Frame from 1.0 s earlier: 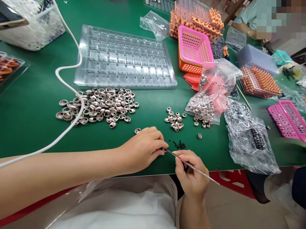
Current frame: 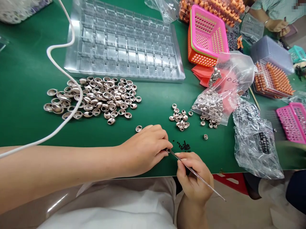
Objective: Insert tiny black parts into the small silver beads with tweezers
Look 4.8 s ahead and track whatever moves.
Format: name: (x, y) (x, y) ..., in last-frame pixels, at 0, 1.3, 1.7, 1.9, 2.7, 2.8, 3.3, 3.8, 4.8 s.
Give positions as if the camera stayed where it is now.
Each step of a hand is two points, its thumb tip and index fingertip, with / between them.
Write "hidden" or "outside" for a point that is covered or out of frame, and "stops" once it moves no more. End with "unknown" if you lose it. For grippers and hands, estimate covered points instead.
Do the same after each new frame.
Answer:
metal tweezers: (197, 174) (211, 166) (241, 175) (231, 178) (213, 165) (208, 162) (200, 163) (197, 161) (195, 160)
left hand: (166, 150)/(170, 151) (166, 151)/(169, 151) (166, 151)/(168, 151) (165, 151)/(167, 151) (166, 153)/(167, 152) (166, 153)/(166, 152) (166, 153)/(166, 152) (165, 153)/(166, 153) (165, 153)/(164, 154)
right hand: (179, 162)/(181, 163) (205, 167)/(242, 150) (221, 182)/(225, 154) (238, 178)/(213, 162) (223, 157)/(209, 140) (230, 158)/(201, 149) (211, 155)/(187, 167) (212, 152)/(185, 169) (204, 151)/(181, 168)

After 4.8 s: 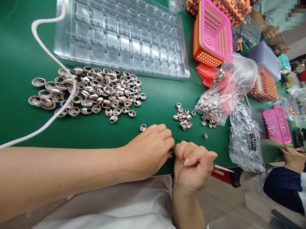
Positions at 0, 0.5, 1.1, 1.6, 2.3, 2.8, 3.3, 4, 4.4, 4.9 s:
metal tweezers: (203, 161) (201, 163) (204, 164) (203, 162) (202, 163) (198, 167) (200, 167) (203, 165) (203, 166) (203, 161)
right hand: (214, 153)/(189, 168) (207, 151)/(189, 169) (217, 155)/(194, 170) (215, 154)/(193, 170) (208, 151)/(190, 168) (200, 152)/(185, 170) (207, 155)/(189, 171) (213, 155)/(191, 169) (212, 155)/(191, 169) (206, 148)/(191, 165)

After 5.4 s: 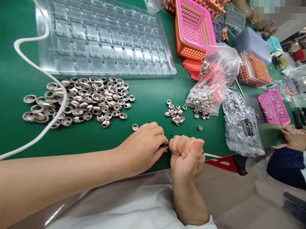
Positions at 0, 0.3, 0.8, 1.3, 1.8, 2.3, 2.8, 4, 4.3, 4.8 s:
right hand: (199, 140)/(186, 158) (200, 142)/(186, 159) (198, 139)/(185, 157) (196, 139)/(183, 158) (196, 138)/(184, 158) (203, 140)/(187, 159) (199, 140)/(186, 159) (211, 144)/(192, 162) (206, 143)/(188, 160) (199, 141)/(184, 158)

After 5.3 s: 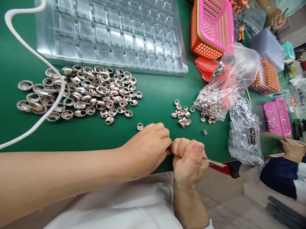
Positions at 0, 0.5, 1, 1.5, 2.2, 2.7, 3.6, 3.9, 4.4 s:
metal tweezers: (199, 156) (222, 166) (217, 165) (205, 160) (203, 158) (201, 159) (204, 162) stops
right hand: (198, 144)/(186, 163) (244, 159)/(214, 172) (237, 159)/(211, 172) (217, 150)/(195, 165) (210, 147)/(192, 164) (206, 147)/(190, 164) (215, 150)/(195, 166) (213, 150)/(193, 166) (209, 149)/(191, 166)

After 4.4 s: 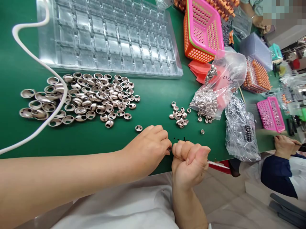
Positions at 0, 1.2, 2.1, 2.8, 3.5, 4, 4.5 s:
metal tweezers: (201, 159) (212, 164) (199, 164) (199, 162) (198, 160) (211, 165) (205, 165)
small silver bead: (170, 149) (170, 149) (179, 156) (179, 156) (179, 154) (171, 151) (168, 150)
left hand: (169, 148)/(168, 150) (169, 149)/(169, 150) (178, 159)/(183, 158) (178, 159)/(181, 158) (178, 158)/(180, 156) (168, 152)/(171, 153) (166, 151)/(168, 151)
right hand: (205, 147)/(190, 164) (227, 154)/(204, 169) (184, 158)/(181, 154) (185, 156)/(182, 156) (184, 155)/(181, 156) (213, 155)/(198, 159) (214, 157)/(194, 167)

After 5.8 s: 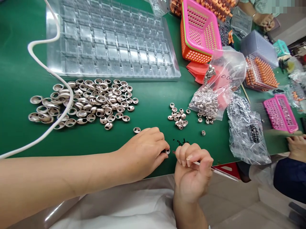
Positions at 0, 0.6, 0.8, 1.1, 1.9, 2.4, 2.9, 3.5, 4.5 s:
metal tweezers: (204, 165) (213, 165) (214, 166) (214, 174) (201, 166) (199, 166) (200, 167) (203, 168) (228, 190)
left hand: (166, 153)/(167, 152) (170, 150)/(172, 149) (170, 151)/(173, 150) (168, 153)/(169, 154) (167, 153)/(167, 153) (167, 153)/(166, 153) (167, 153)/(166, 153) (167, 153)/(168, 153) (182, 150)/(171, 148)
right hand: (210, 157)/(189, 164) (219, 162)/(203, 155) (222, 163)/(203, 159) (225, 167)/(202, 178) (212, 159)/(191, 170) (206, 158)/(186, 169) (207, 159)/(187, 170) (214, 162)/(193, 172) (229, 180)/(212, 190)

